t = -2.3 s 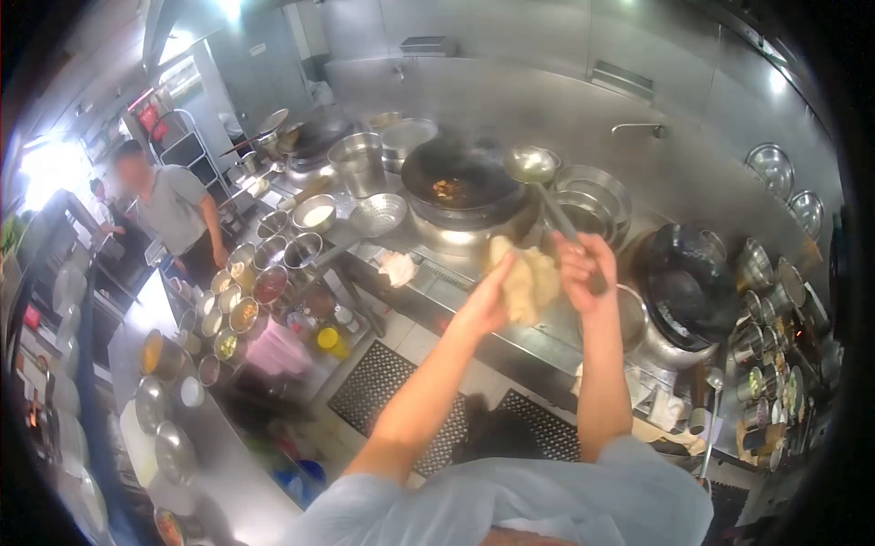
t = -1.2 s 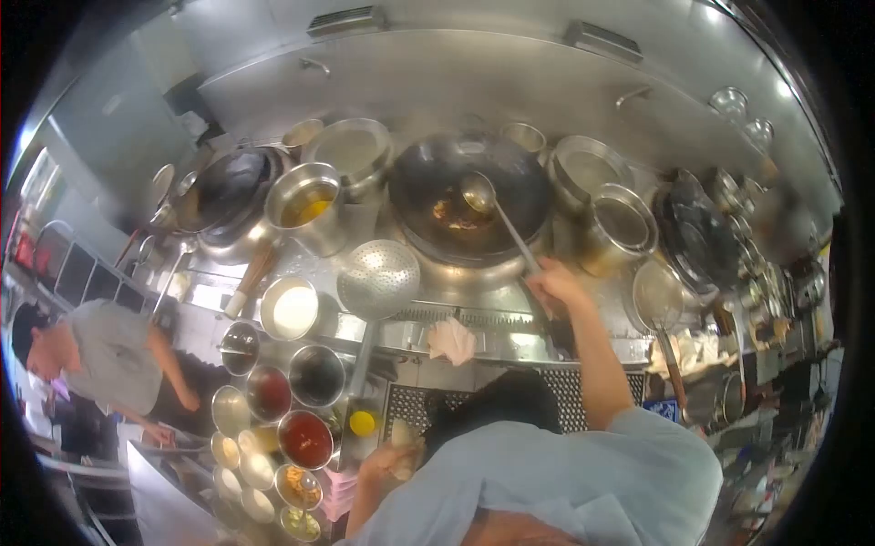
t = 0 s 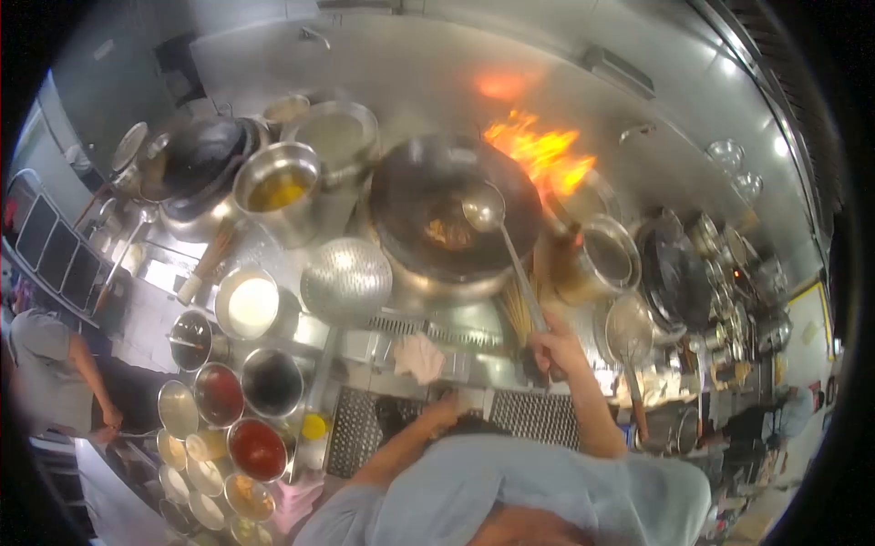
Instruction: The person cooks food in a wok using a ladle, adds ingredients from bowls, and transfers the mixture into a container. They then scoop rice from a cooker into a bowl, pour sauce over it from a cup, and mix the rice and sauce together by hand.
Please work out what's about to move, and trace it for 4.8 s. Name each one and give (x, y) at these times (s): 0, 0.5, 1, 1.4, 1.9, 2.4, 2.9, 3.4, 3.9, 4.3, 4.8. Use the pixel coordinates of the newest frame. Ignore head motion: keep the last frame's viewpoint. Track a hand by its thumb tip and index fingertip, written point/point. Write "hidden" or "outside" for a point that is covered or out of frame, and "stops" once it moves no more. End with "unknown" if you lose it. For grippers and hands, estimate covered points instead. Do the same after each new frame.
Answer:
long-handled steel ladle: (511, 254) (528, 239) (521, 253) (517, 275) (535, 238) (520, 219) (531, 220) (487, 292) (504, 385) (447, 539) outside
black wok: (454, 207) (454, 207) (454, 207) (454, 207) (454, 207) (454, 207) (455, 209) (449, 220) (411, 313) (375, 445) (371, 512)
pale yellow cloth: (462, 404) (485, 404) (483, 403) (479, 411) (478, 417) (430, 352) (427, 270) (432, 306) (440, 442) (442, 545) outside
left hand: (460, 414)/(455, 392) (482, 413)/(483, 400) (486, 414)/(481, 398) (486, 410)/(478, 396) (487, 415)/(484, 410) (402, 337)/(425, 328) (434, 254)/(441, 262) (436, 296)/(442, 295) (445, 436)/(446, 424) (452, 544)/(441, 525) outside
right hand: (535, 335)/(533, 307) (555, 311)/(548, 284) (563, 322)/(550, 292) (575, 333)/(560, 303) (546, 312)/(541, 296) (537, 269)/(531, 255) (543, 274)/(543, 258) (519, 325)/(500, 321) (561, 400)/(531, 403) (535, 513)/(498, 526) outside

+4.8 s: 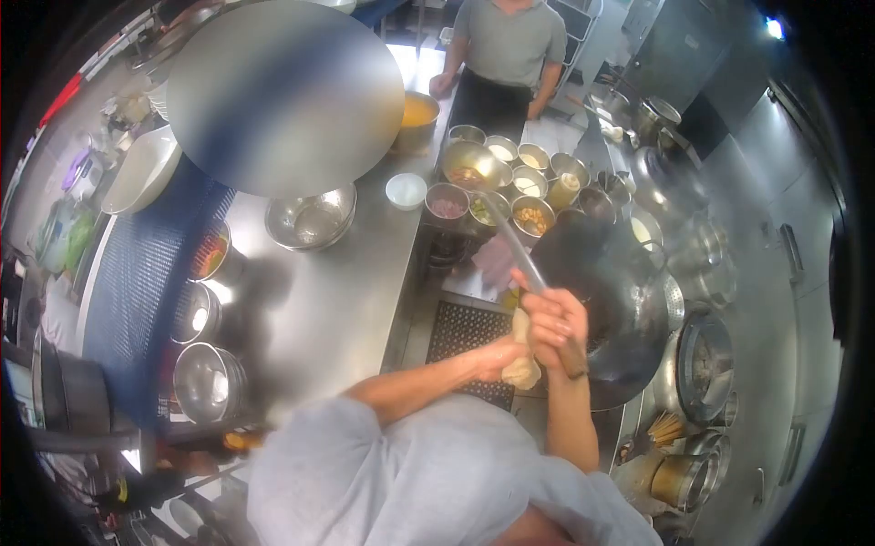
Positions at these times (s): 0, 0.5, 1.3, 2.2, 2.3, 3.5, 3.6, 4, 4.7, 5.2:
long-handled steel ladle: (511, 243) (429, 221) (427, 229) (563, 274) (582, 305) (567, 358) (568, 355) (552, 298) (435, 221) (428, 219)
black wok: (597, 308) (575, 313) (576, 318) (584, 316) (579, 321) (592, 323) (590, 322) (586, 320) (571, 340) (581, 338)
pale yellow cloth: (521, 355) (483, 368) (484, 373) (495, 356) (495, 356) (522, 356) (520, 355) (508, 357) (485, 387) (485, 387)
left hand: (540, 351)/(552, 344) (515, 334)/(527, 347) (510, 340)/(522, 352) (504, 359)/(514, 353) (503, 359)/(512, 352) (530, 357)/(538, 344) (529, 356)/(536, 343) (519, 357)/(528, 351) (511, 363)/(525, 368) (515, 363)/(528, 370)
right hand: (550, 294)/(518, 274) (445, 253)/(433, 245) (433, 278)/(436, 260) (543, 366)/(542, 341) (557, 388)/(558, 366) (559, 422)/(549, 404) (564, 420)/(553, 400) (565, 370)/(547, 347) (437, 261)/(442, 254) (443, 274)/(454, 253)

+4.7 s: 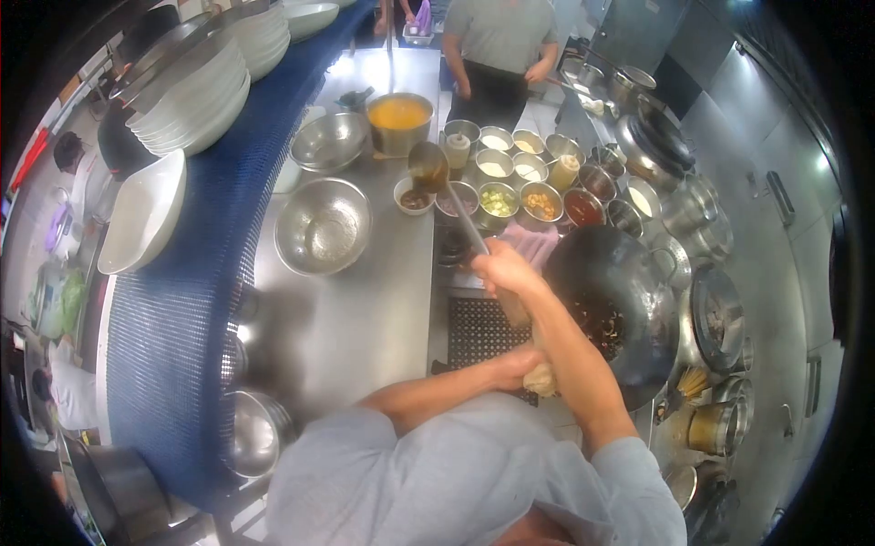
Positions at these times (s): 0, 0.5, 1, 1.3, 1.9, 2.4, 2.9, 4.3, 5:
long-handled steel ladle: (466, 224) (456, 222) (479, 224) (611, 290) (622, 366) (588, 319) (491, 236) (628, 350) (666, 380)
black wok: (606, 317) (615, 312) (619, 318) (613, 311) (623, 301) (608, 308) (602, 318) (622, 299) (623, 306)
pale yellow cloth: (540, 377) (538, 376) (541, 378) (542, 351) (557, 342) (546, 353) (540, 369) (553, 337) (550, 344)
left hand: (562, 350)/(573, 352) (563, 348)/(574, 352) (566, 350)/(575, 348) (549, 353)/(557, 352) (566, 341)/(568, 335) (553, 355)/(560, 349) (554, 362)/(566, 351) (563, 337)/(566, 332) (561, 343)/(563, 337)
right hand: (476, 263)/(477, 255) (481, 275)/(486, 252) (494, 273)/(487, 262) (610, 369)/(602, 347) (612, 418)/(608, 405) (609, 381)/(589, 363) (513, 269)/(496, 264) (622, 414)/(629, 389) (647, 432)/(659, 416)

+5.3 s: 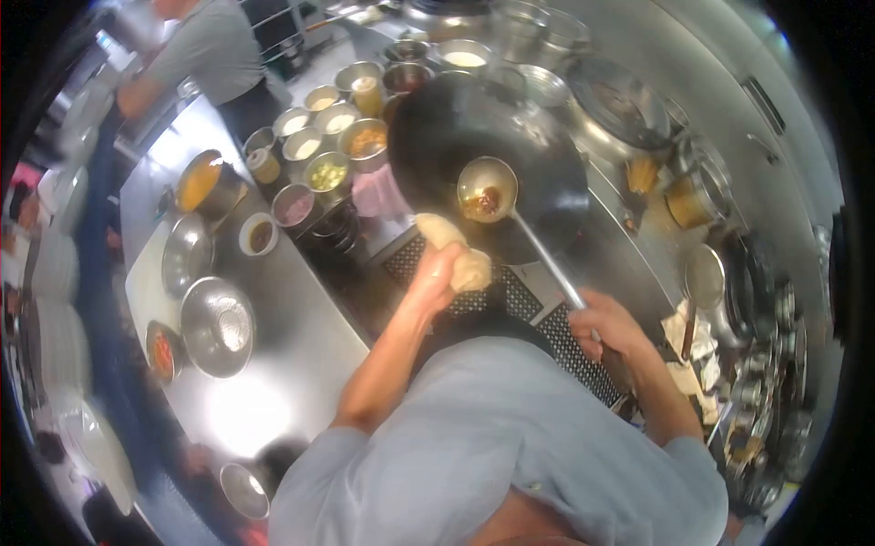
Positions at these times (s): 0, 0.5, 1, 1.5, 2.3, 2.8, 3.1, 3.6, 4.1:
long-handled steel ladle: (537, 248) (465, 217) (309, 236) (283, 249) (624, 262) (587, 244) (585, 223) (611, 198) (643, 210)
black wok: (488, 169) (494, 186) (499, 189) (485, 190) (457, 148) (468, 111) (488, 94) (498, 45) (594, 67)
pale yellow cloth: (458, 255) (452, 271) (457, 296) (447, 311) (436, 245) (463, 225) (468, 217) (481, 156) (582, 88)
left hand: (464, 250)/(463, 234) (458, 267)/(458, 252) (460, 280)/(462, 258) (449, 280)/(459, 263) (442, 242)/(438, 223) (472, 221)/(446, 196) (478, 219)/(446, 187) (488, 156)/(450, 123) (580, 76)/(588, 81)
right hand: (576, 317)/(562, 300) (539, 274)/(499, 263) (344, 247)/(332, 250) (331, 269)/(316, 243) (623, 316)/(615, 297) (599, 271)/(587, 268) (593, 247)/(583, 244) (622, 229)/(605, 220) (661, 258)/(643, 246)

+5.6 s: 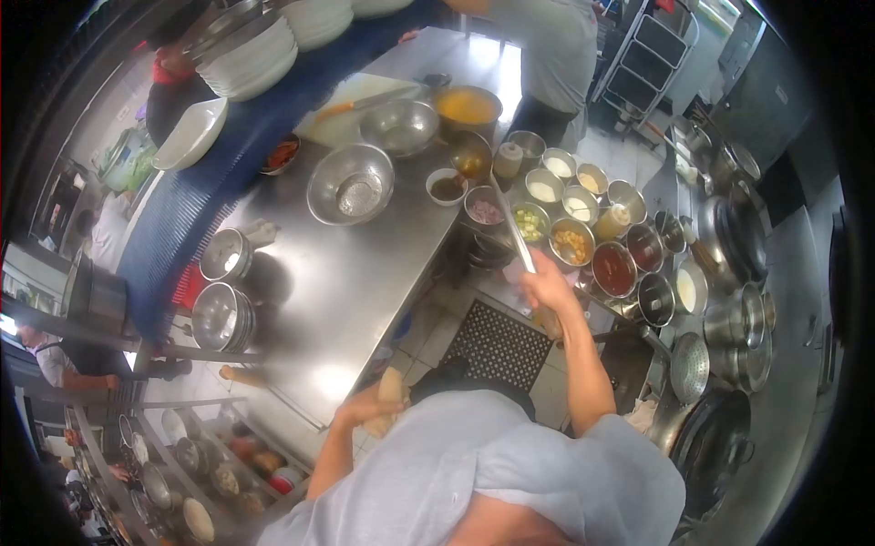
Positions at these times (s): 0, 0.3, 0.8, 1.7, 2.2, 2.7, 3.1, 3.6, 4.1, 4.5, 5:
long-handled steel ladle: (510, 221) (489, 226) (730, 444) outside (752, 491) (738, 431) (725, 428) (720, 419) hidden hidden hidden
pale yellow cloth: (387, 401) (406, 376) (606, 381) (646, 422) (646, 422) (646, 422) (646, 422) (646, 422) hidden hidden hidden
white boat-shaped dish: (191, 134) (191, 134) (191, 134) (191, 134) (191, 134) (191, 134) (191, 134) (191, 134) (191, 134) (191, 134) (173, 176)
left hand: (406, 406)/(406, 390) (424, 379)/(421, 363) (604, 389)/(620, 363) (719, 430)/(715, 431) (709, 473)/(703, 474) (731, 442)/(726, 440) (711, 421)/(717, 418) (617, 416)/(633, 400) (394, 428)/(394, 421) (401, 458)/(402, 453) (407, 395)/(402, 377)
right hand: (525, 277)/(520, 250) (504, 285)/(504, 256) (674, 483)/(686, 461) outside (723, 506)/(726, 498) (711, 450)/(709, 448) (708, 463)/(711, 458) (607, 403)/(604, 391) (525, 347)/(526, 343) (333, 247)/(319, 235) (186, 173)/(180, 164)

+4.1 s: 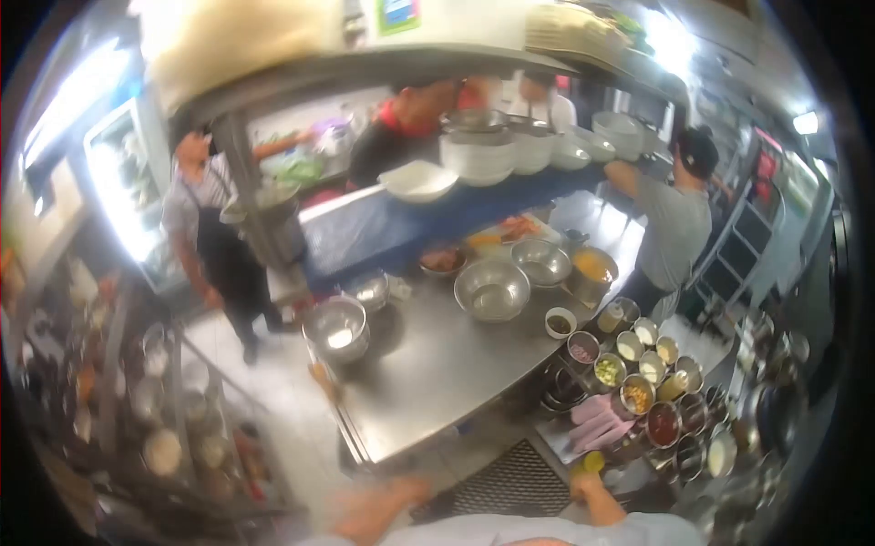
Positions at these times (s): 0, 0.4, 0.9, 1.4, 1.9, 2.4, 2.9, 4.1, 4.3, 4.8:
white boat-shaped dish: (418, 180) (418, 180) (412, 200) (228, 400) (296, 475) (224, 418) (236, 311) (294, 208) (313, 206) (313, 195)
left hand: (424, 494)/(426, 490) (414, 522)/(415, 520) (503, 436)/(503, 425) outside/(578, 545) (287, 483)/(305, 481) (219, 436)/(219, 430) (237, 329)/(242, 325) (274, 243)/(275, 251) (300, 208)/(303, 217) (307, 200)/(308, 204)
right hand: (567, 471)/(569, 468) (495, 315)/(488, 303) (429, 205)/(424, 196) (249, 386)/(247, 368) (317, 492)/(315, 487) (249, 375)/(250, 371) (238, 298)/(241, 296) (303, 209)/(307, 211) (322, 207)/(327, 210) (328, 169)/(328, 176)

